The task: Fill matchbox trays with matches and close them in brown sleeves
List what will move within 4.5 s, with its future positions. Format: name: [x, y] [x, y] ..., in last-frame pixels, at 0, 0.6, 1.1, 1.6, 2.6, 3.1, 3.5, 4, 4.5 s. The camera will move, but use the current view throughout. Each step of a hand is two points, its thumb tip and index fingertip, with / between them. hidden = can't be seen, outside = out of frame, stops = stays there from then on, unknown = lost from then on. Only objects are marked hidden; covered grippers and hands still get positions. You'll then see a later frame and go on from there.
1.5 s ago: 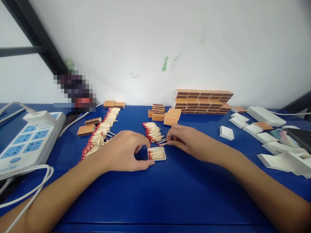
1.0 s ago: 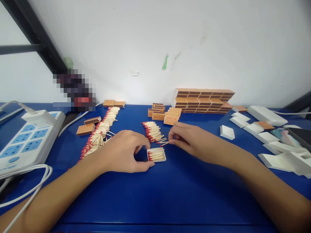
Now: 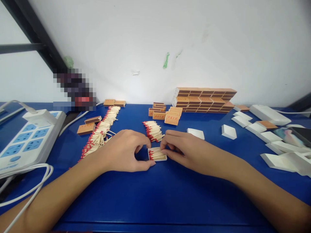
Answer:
red-tipped wooden match: hidden hidden [163, 140] [162, 139] [164, 140] [164, 142] [164, 142] [156, 150] hidden
right hand: [165, 150]/[167, 153] [166, 140]/[166, 141] [167, 139]/[170, 143] [167, 138]/[165, 138] [170, 137]/[170, 141] [170, 139]/[171, 142] [170, 140]/[172, 144] [164, 149]/[165, 153] [169, 138]/[171, 142]

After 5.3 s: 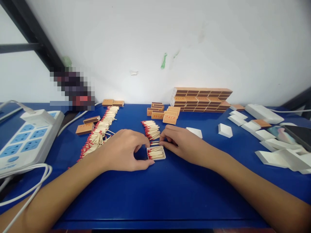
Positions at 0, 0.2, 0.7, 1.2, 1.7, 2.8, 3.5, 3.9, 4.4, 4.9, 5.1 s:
red-tipped wooden match: hidden hidden hidden [156, 141] [156, 139] [156, 137] [158, 139] [156, 147] [155, 148] hidden hidden
right hand: [162, 142]/[164, 145] [162, 141]/[165, 144] [162, 144]/[164, 147] [162, 139]/[164, 142] [162, 139]/[164, 140] [163, 139]/[160, 139] [165, 138]/[166, 141] [163, 145]/[166, 148] [162, 146]/[158, 149] [161, 151]/[151, 154] [160, 152]/[156, 156]

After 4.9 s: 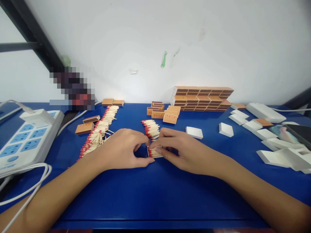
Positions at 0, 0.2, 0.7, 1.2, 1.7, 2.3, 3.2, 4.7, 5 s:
right hand: [160, 150]/[151, 153] [160, 152]/[156, 156] [158, 153]/[163, 156] [159, 150]/[163, 153] [160, 150]/[166, 154] [159, 152]/[166, 155] [159, 148]/[161, 149] [164, 144]/[168, 148] [163, 148]/[168, 153]

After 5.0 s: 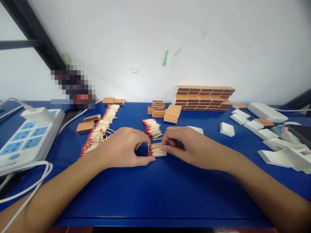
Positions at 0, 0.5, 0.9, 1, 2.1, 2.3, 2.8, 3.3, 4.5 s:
white matchbox tray filled with matches: [157, 150] [157, 150] [157, 151] [157, 151] [157, 149] [157, 149] [155, 136] [153, 134] [153, 133]
brown matchbox sleeve: [171, 117] [171, 117] [171, 117] [171, 117] [171, 117] [171, 117] [172, 134] [169, 131] [169, 130]
left hand: [153, 158]/[149, 149] [154, 158]/[149, 149] [153, 157]/[149, 150] [154, 157]/[149, 150] [153, 157]/[148, 149] [153, 157]/[148, 149] [150, 143]/[145, 137] [149, 143]/[145, 137] [151, 137]/[149, 131]
right hand: [163, 147]/[168, 152] [160, 148]/[163, 151] [161, 148]/[164, 150] [161, 148]/[165, 150] [181, 117]/[183, 113] [172, 124]/[172, 114] [176, 141]/[174, 133] [170, 139]/[166, 129] [166, 137]/[161, 128]

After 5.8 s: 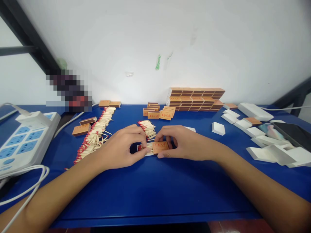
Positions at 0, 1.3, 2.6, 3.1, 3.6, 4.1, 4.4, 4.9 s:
white matchbox tray filled with matches: [146, 150] [146, 149] [151, 144] [147, 144] [147, 150] hidden hidden hidden
brown matchbox sleeve: [160, 148] [161, 148] [152, 143] [149, 143] [148, 148] [178, 103] [229, 97] [223, 102]
left hand: [148, 149]/[145, 152] [140, 143]/[141, 143] [151, 159]/[152, 133] [153, 161]/[142, 142] [153, 173]/[152, 136] [153, 150]/[147, 119] [152, 145]/[149, 135] [150, 143]/[148, 138]
right hand: [158, 158]/[157, 146] [158, 157]/[157, 145] [150, 152]/[148, 136] [152, 135]/[154, 152] [148, 145]/[150, 156] [185, 99]/[183, 109] [233, 92]/[230, 99] [218, 102]/[219, 104]

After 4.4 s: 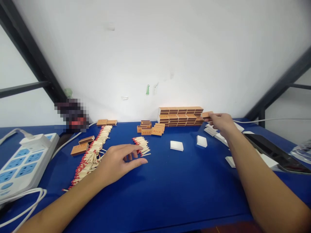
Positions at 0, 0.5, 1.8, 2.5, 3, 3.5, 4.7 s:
white matchbox tray: [177, 146] [177, 146] [152, 169] [149, 167] [147, 165] stops
red-tipped wooden match: [146, 155] [146, 155] [146, 155] [147, 154] [146, 167] stops
red-tipped wooden match: hidden hidden hidden hidden hidden [146, 155] [146, 165]
left hand: [146, 161]/[143, 152] [144, 159]/[143, 154] [147, 176]/[146, 165] [143, 177]/[140, 166] [143, 172]/[140, 165] stops
right hand: [209, 112]/[208, 117] [201, 119]/[203, 120] [150, 155]/[152, 155] [151, 152]/[153, 153] [149, 159]/[151, 161] [150, 152]/[151, 154] [150, 151]/[153, 152]

